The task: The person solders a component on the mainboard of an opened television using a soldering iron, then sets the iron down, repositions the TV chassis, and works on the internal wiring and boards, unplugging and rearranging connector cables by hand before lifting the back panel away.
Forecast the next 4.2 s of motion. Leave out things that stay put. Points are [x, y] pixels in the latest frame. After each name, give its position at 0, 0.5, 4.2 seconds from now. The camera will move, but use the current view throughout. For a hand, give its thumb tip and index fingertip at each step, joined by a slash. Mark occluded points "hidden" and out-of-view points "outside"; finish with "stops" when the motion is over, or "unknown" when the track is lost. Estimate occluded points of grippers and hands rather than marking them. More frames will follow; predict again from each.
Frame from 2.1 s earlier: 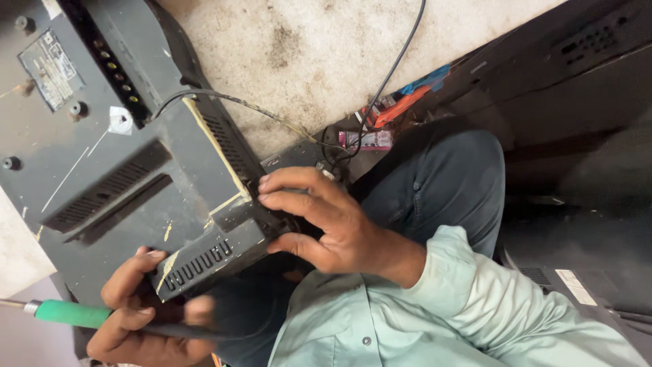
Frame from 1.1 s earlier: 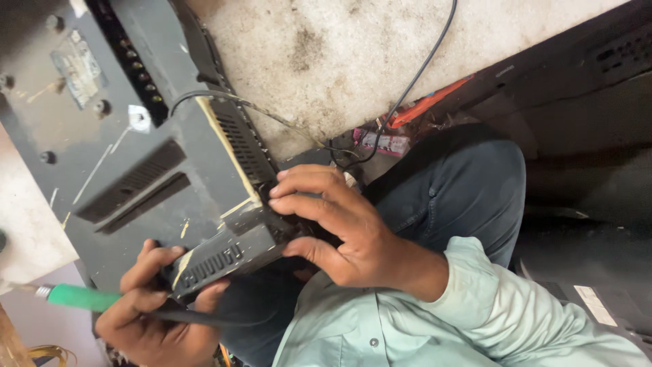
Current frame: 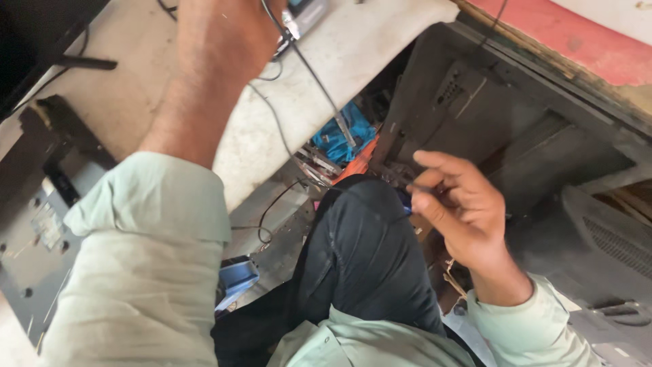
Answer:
black television chassis: [46, 219] [46, 219] [116, 242]
black plastic TV back panel: [36, 229] [36, 229] [128, 239]
right hand: [417, 202]/[421, 163] [459, 151]/[491, 120] outside

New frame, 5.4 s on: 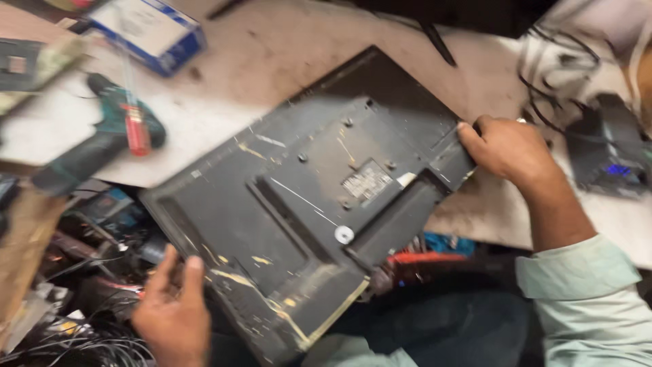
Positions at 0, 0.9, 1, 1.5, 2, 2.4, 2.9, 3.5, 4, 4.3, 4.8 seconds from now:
black television chassis: [311, 194] [361, 142] [367, 136] [366, 134] [373, 146] stops
black plastic TV back panel: [311, 194] [363, 143] [369, 137] [367, 131] [370, 168] [358, 183] [368, 184] [377, 213] [378, 294] [378, 309] [371, 306]
paint-stained black power cord: [372, 270] [372, 270] [372, 270] [372, 270] [372, 270] [372, 270] [372, 270] [372, 270] [372, 270] [372, 270] [340, 216]
left hand: [194, 266]/[176, 250] [247, 126]/[233, 123] [248, 115]/[238, 112] [253, 158]/[218, 133] [252, 204]/[257, 150] [239, 201]/[245, 158] [247, 204]/[257, 159] [265, 219]/[267, 194] [274, 252]/[272, 236] [225, 271]/[233, 261] [315, 241]/[311, 216]
right hand: [458, 125]/[478, 136] [548, 185]/[534, 161] [541, 183]/[526, 151] [499, 212]/[503, 167] [466, 224]/[473, 169] [470, 219]/[478, 210] unknown

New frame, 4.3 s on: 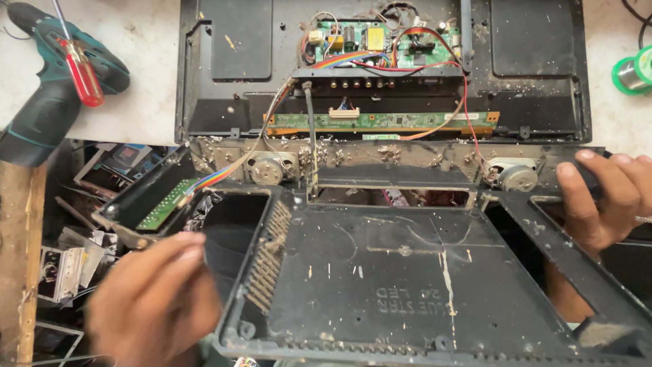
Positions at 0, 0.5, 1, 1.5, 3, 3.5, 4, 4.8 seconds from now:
black plastic TV back panel: [397, 260] [380, 259] [369, 250] [366, 236] [381, 233] stops
paint-stained black power cord: [314, 168] [318, 173] [416, 182] [313, 233] [274, 206] [285, 187] [251, 209] [158, 32]
red and black speaker wire: [466, 92] [466, 92] [466, 92] [466, 92] [472, 128] [463, 89] stops
left hand: [195, 246]/[195, 238] [304, 202]/[295, 169] [345, 279]/[359, 201] [256, 343]/[264, 245] [268, 304]/[277, 249] [268, 260]/[280, 229] [334, 277]/[346, 249] [311, 353]/[313, 327]
right hand: [542, 187]/[562, 165] [512, 197]/[548, 173] [513, 195]/[537, 178] [511, 215]/[548, 185] [445, 50]/[453, 43] [367, 269]/[345, 210] [386, 325]/[351, 305] [380, 333]/[380, 320]

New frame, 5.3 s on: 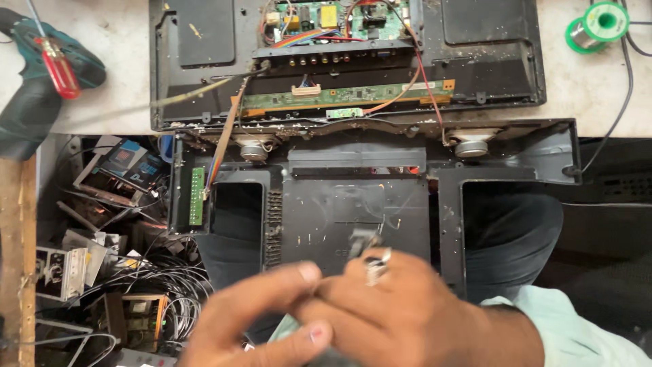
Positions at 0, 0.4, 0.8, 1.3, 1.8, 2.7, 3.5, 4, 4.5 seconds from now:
black plastic TV back panel: [351, 214] [351, 214] [360, 213] [364, 225] [368, 227] [364, 228] [352, 227] [347, 227] [350, 231]
paint-stained black power cord: [158, 104] [170, 196] [165, 195] [198, 144] stops
rainbow ribbon cable: [232, 117] [232, 117] [232, 117] [232, 117] [243, 71] [316, 33] hidden hidden hidden
left hand: [302, 357]/[299, 327] outside/[84, 363] [144, 279]/[149, 270] [170, 208]/[159, 201] [241, 75]/[233, 71] [293, 45]/[292, 31] [333, 40]/[326, 18] [386, 49]/[384, 36] [405, 47]/[415, 6]
right hand: [340, 321]/[311, 293] [516, 214]/[519, 211] [472, 227]/[421, 200] [478, 237]/[428, 209] [481, 243]/[436, 212] [474, 251]/[435, 221] [455, 250]/[418, 222] stops

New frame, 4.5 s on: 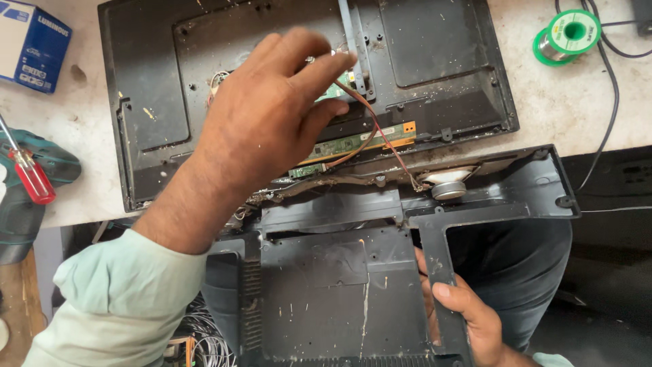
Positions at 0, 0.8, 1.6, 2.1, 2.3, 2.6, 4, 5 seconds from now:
black plastic TV back panel: [341, 273] [341, 274] [362, 269] [367, 260] [371, 258] [369, 259] [357, 271] [345, 277]
rainbow ribbon cable: hidden [197, 187] [197, 187] [197, 187] [193, 191] [195, 190] [173, 197] [184, 151]
left hand: [339, 113]/[338, 74] [277, 99]/[273, 77] [170, 144]/[157, 128] [158, 288]/[162, 267] [178, 271]/[169, 264] [178, 263]/[167, 261] [148, 268]/[140, 233] [201, 180]/[188, 170]
right hand: [445, 287]/[409, 255] [445, 283]/[406, 254] [458, 274]/[419, 250] [468, 265]/[427, 239] [473, 260]/[434, 238] [471, 261]/[428, 239] [472, 266]/[422, 252] [458, 268]/[416, 254]

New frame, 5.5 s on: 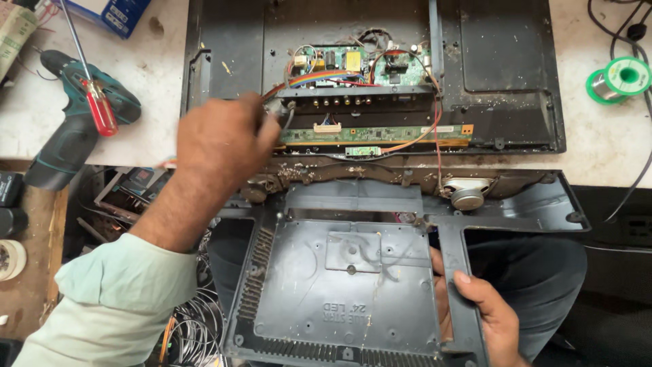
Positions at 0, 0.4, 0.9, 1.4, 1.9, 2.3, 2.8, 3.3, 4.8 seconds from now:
black plastic TV back panel: [351, 265] [349, 266] [349, 266] [350, 268] [347, 263] [368, 258] [367, 259] [363, 258] [343, 257]
rainbow ribbon cable: [267, 97] [291, 82] [312, 80] [340, 74] [284, 102] stops
red and black speaker wire: [438, 114] [438, 114] [438, 114] [438, 114] [444, 109] [438, 108] [436, 116] [444, 116] [352, 107]
left hand: [269, 112]/[252, 117] [282, 84]/[268, 85] [303, 75]/[293, 64] [328, 81]/[320, 71] [413, 92]/[409, 81] [437, 111]/[415, 83] [429, 78]/[419, 73] [436, 79]/[441, 73] [320, 56]/[300, 68]
right hand: [465, 277]/[425, 256] [460, 277]/[425, 256] [458, 279]/[414, 254] [457, 280]/[411, 254] [454, 287]/[419, 261] [467, 290]/[415, 262] [456, 288]/[409, 260] [450, 285]/[403, 260] [437, 284]/[397, 250]

